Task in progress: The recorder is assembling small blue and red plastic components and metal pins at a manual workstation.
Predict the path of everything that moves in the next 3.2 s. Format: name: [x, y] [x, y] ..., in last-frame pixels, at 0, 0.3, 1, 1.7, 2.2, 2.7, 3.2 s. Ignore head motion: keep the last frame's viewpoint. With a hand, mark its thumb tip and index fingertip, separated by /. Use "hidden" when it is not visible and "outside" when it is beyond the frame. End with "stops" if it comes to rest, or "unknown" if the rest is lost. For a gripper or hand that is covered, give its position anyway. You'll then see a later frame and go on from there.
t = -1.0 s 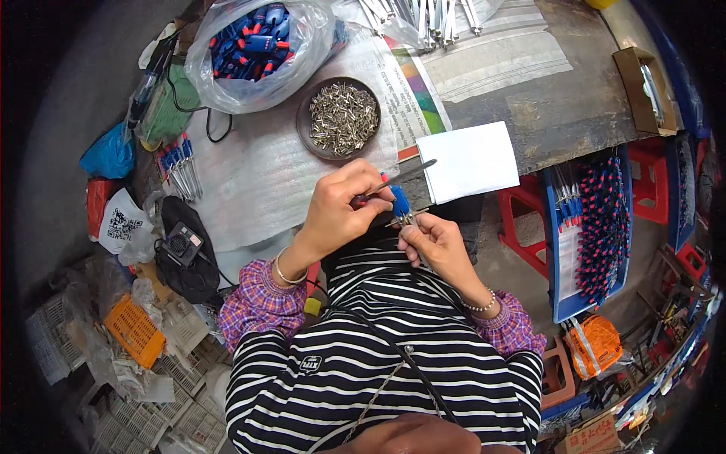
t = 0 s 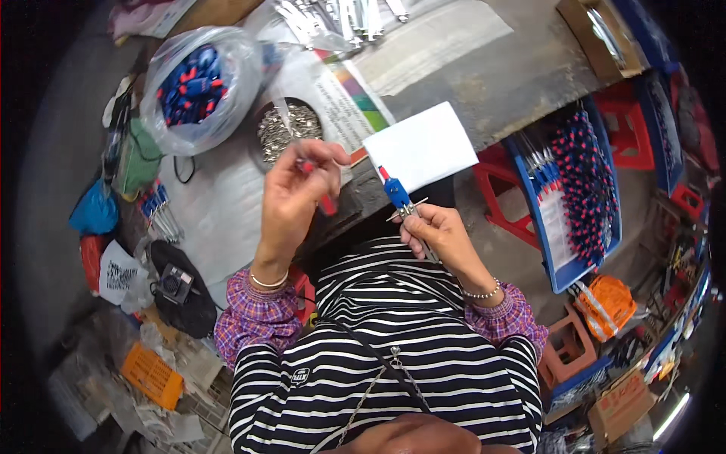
blue and red plastic component with metal blades: [407, 212] [418, 202] [416, 197] [414, 195] [419, 197] [379, 225] [158, 211]
thin metal tool with red handle: [303, 159] [357, 163] [317, 220] [362, 186] [329, 158] [330, 164] [117, 195]
left hand: [335, 175]/[335, 164] [391, 180]/[399, 174] [404, 201]/[412, 197] [402, 192]/[406, 183] [375, 175]/[380, 166] [356, 203]/[361, 191] [135, 191]/[138, 188]
right hand: [405, 221]/[395, 223] [417, 207]/[407, 214] [413, 202]/[410, 217] [412, 204]/[410, 220] [415, 210]/[413, 220] [387, 234]/[380, 236] [376, 242]/[368, 235]

